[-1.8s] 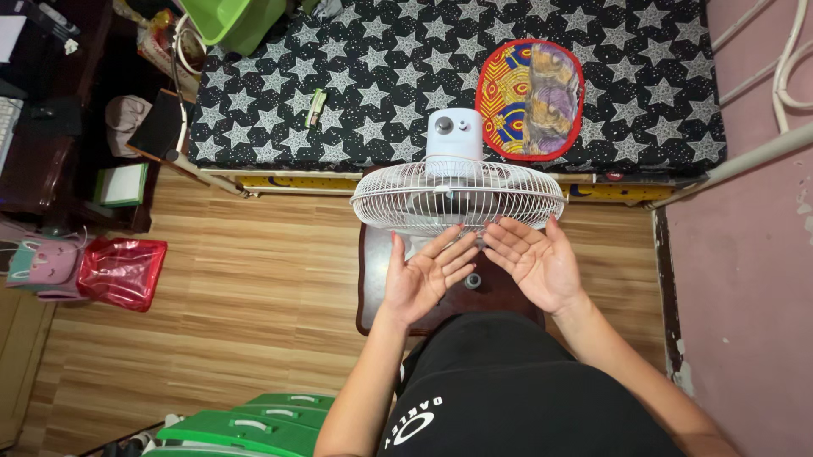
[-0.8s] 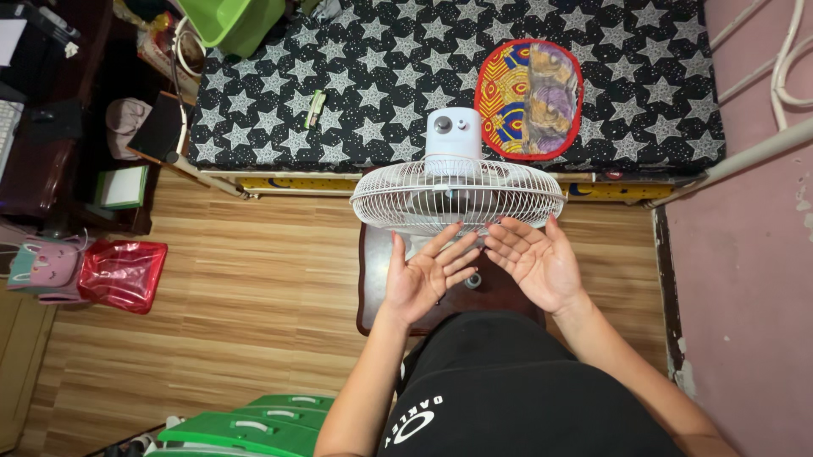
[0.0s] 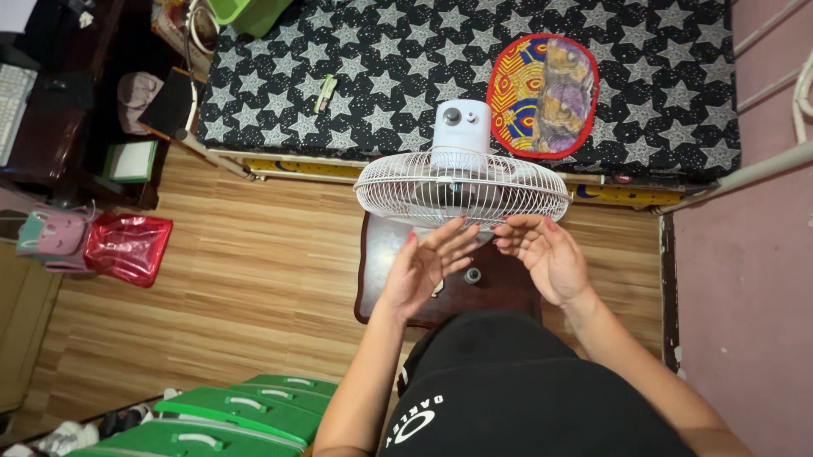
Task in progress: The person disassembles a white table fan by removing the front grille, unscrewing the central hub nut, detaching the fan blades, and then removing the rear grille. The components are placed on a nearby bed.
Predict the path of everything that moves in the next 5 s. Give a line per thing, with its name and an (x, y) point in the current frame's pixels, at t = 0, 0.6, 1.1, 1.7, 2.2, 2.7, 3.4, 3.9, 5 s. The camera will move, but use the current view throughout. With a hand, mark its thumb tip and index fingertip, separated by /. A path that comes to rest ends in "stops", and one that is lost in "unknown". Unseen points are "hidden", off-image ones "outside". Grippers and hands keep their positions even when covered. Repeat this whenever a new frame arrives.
white table fan: (460, 175) (460, 175) (460, 175) (467, 176) (461, 172) (460, 164) (454, 148) (454, 142) (455, 132)
white front fan grille: (460, 206) (460, 206) (460, 206) (467, 216) (463, 212) (462, 203) (457, 181) (457, 167) (459, 156)
left hand: (413, 230)/(463, 221) (475, 234)/(467, 194) (450, 219)/(430, 166) (399, 218)/(392, 165) (400, 204)/(397, 165) (394, 184)/(397, 163) (389, 142)/(388, 136) (389, 112)/(391, 122) (390, 97)/(389, 115)
right hand: (548, 219)/(513, 221) (547, 227)/(551, 197) (541, 229)/(552, 165) (546, 226)/(551, 170) (552, 213)/(538, 173) (553, 197)/(539, 169) (556, 146)/(540, 142) (568, 125)/(550, 130) (568, 108)/(550, 120)

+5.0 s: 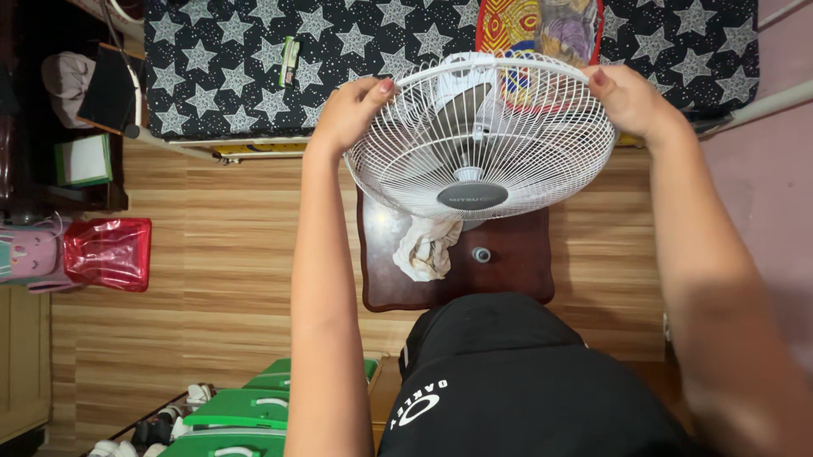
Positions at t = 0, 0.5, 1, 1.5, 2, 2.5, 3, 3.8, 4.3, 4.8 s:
white table fan: (473, 124) (475, 134) (480, 135) (481, 138) (481, 139) (475, 138) (480, 139) (484, 137) (486, 146) (486, 148)
white front fan grille: (478, 150) (480, 161) (489, 165) (486, 168) (486, 169) (481, 167) (486, 168) (488, 167) (499, 174) (501, 177)
left hand: (391, 84)/(389, 99) (393, 112)/(386, 100) (410, 151)/(382, 116) (513, 164)/(452, 90) (514, 163)/(459, 98) (509, 162)/(450, 96) (501, 161)/(444, 94) (356, 186)/(337, 170) (356, 183)/(365, 165) (367, 178)/(370, 168)
right hand: (596, 79)/(570, 87) (605, 111)/(574, 81) (655, 140)/(635, 125) (631, 136)/(617, 137) (632, 129)/(614, 130) (639, 130)/(621, 132) (641, 123)/(637, 116) (511, 196)/(534, 175) (439, 217)/(442, 182) (434, 208)/(434, 169)

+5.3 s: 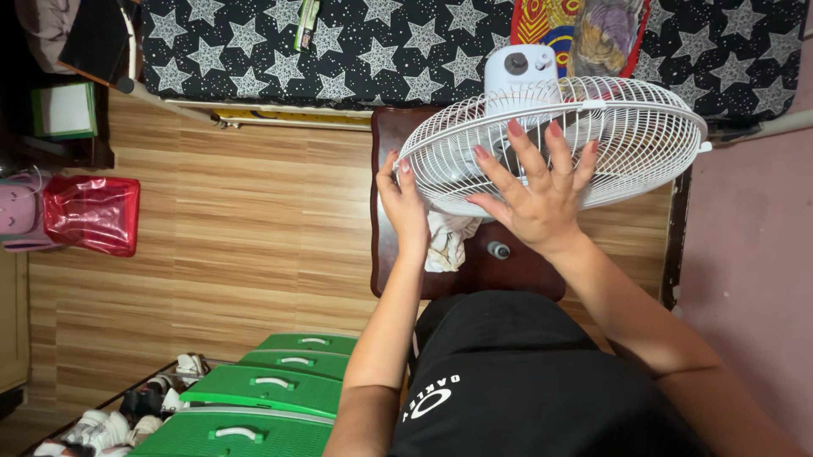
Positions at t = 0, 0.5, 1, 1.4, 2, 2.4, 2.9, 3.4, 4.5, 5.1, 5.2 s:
white table fan: (530, 129) (529, 130) (529, 132) (527, 133) (526, 132) (520, 127) (569, 125) (595, 115) (541, 119) stops
white front fan grille: (545, 161) (545, 164) (546, 166) (544, 168) (546, 166) (536, 159) (640, 156) (570, 140) (560, 147) stops
left hand: (404, 164)/(394, 153) (406, 161)/(403, 153) (405, 162)/(393, 151) (405, 167)/(396, 153) (401, 167)/(385, 148) (387, 175)/(368, 161) (521, 195)/(479, 150) (591, 193)/(522, 153) (566, 191)/(521, 159) (563, 194)/(514, 160) (563, 194)/(514, 160)
right hand: (467, 195)/(477, 152) (467, 191)/(476, 149) (466, 193)/(474, 152) (467, 192)/(473, 150) (466, 191)/(471, 149) (536, 186)/(531, 177) (648, 189)/(646, 181) (600, 188)/(576, 188) (571, 174)/(553, 177) (574, 172)/(558, 175) (575, 172)/(559, 175)

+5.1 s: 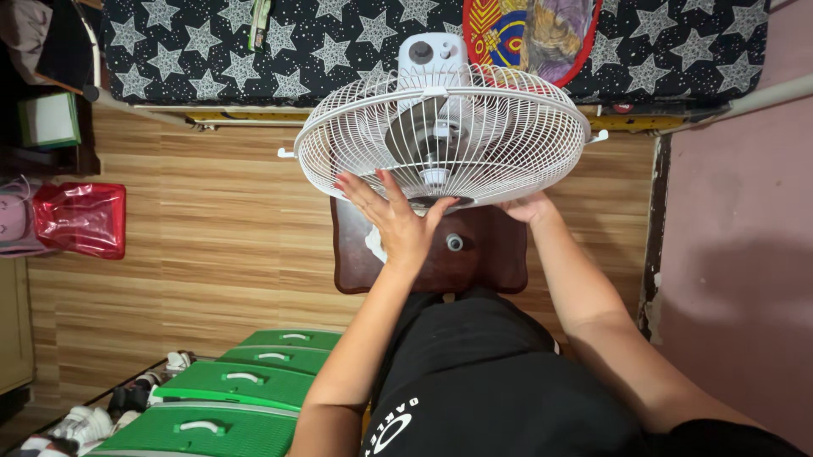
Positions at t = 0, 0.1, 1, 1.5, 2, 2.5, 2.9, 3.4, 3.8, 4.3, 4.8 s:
white table fan: (438, 122) (437, 121) (436, 124) (443, 118) (443, 118) (456, 122) (452, 124) (457, 124) (452, 126) stops
white front fan grille: (442, 154) (441, 153) (439, 156) (451, 146) (451, 146) (464, 152) (459, 154) (461, 154) (454, 156) stops
left hand: (455, 197)/(378, 168) (455, 197)/(379, 169) (455, 201)/(381, 173) (368, 218)/(349, 206) (375, 201)/(384, 196) (365, 180)/(382, 172) (357, 184)/(376, 177) (394, 184)/(411, 184) (376, 180)/(410, 178) (385, 178)/(411, 179) (382, 178)/(403, 174)
right hand: (508, 167)/(494, 171) (509, 167)/(495, 171) (495, 176)/(484, 180) (500, 197)/(487, 193) (465, 217)/(451, 211) (455, 212)/(443, 215) (462, 211)/(444, 213) (462, 211)/(451, 213) (459, 212)/(440, 212) stops

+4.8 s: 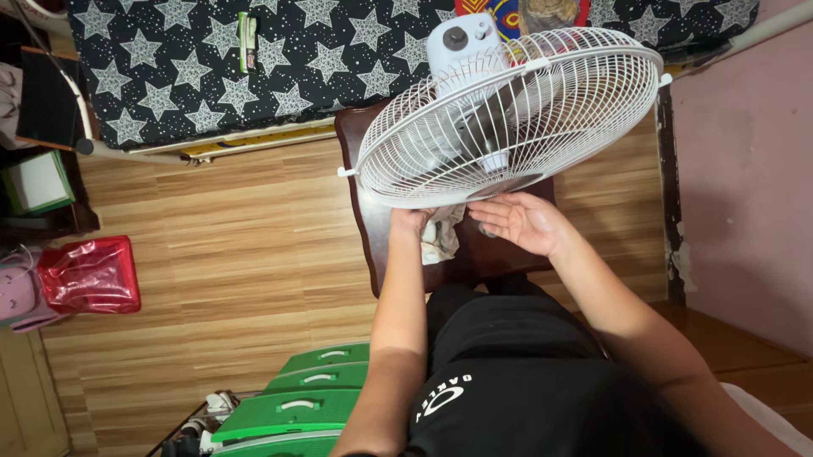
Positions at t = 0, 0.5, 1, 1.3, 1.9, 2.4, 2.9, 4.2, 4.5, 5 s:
white table fan: (485, 108) (481, 105) (479, 97) (482, 95) (478, 94) (480, 134) stops
white front fan grille: (506, 135) (503, 133) (511, 123) (518, 121) (518, 120) (523, 140) (562, 208) (596, 252) (570, 240) (557, 232)
left hand: (405, 172)/(425, 165) (386, 182)/(409, 175) (350, 187)/(363, 171) (358, 184)/(364, 172) (356, 186)/(363, 173) (363, 198)/(366, 183) (374, 230)/(393, 215) (458, 278)/(462, 259) (454, 277)/(453, 251) (463, 274)/(453, 245)
right hand: (505, 194)/(479, 198) (543, 191)/(544, 180) (641, 118)/(642, 107) (638, 109)/(637, 94) (637, 94)/(634, 79) (644, 116)/(639, 100) (685, 151)/(649, 132) (696, 192)/(659, 186) (681, 214)/(637, 208) (613, 268)/(605, 260)

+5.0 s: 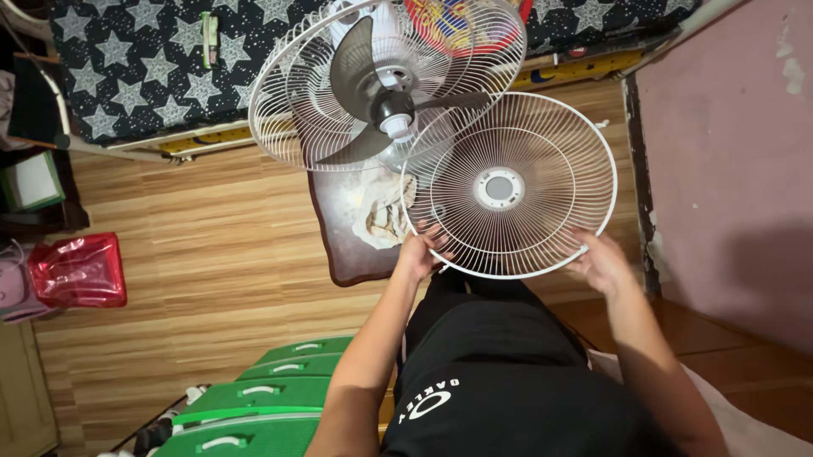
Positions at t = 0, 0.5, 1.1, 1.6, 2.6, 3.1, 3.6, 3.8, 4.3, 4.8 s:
white front fan grille: (503, 188) (531, 182) (598, 92) (594, 2) outside outside outside outside outside outside
colorful red-edged oval mat: (469, 15) (469, 15) (469, 15) (469, 15) outside outside outside stops
left hand: (433, 245)/(426, 219) (465, 223)/(462, 208) (520, 169)/(520, 164) (545, 133)/(521, 120) (528, 104)/(499, 99) (529, 96)/(502, 92) (534, 93)/(507, 88) (535, 88)/(510, 85) (552, 112)/(537, 103) (528, 149)/(521, 136)
right hand: (577, 234)/(570, 229) (590, 241)/(590, 223) (645, 171)/(648, 146) (686, 34)/(646, 46) (552, 34)/(550, 39) (580, 49)/(579, 54) (591, 59)/(588, 68) (590, 78)/(583, 83) (586, 102)/(577, 102) (553, 133)/(543, 136)

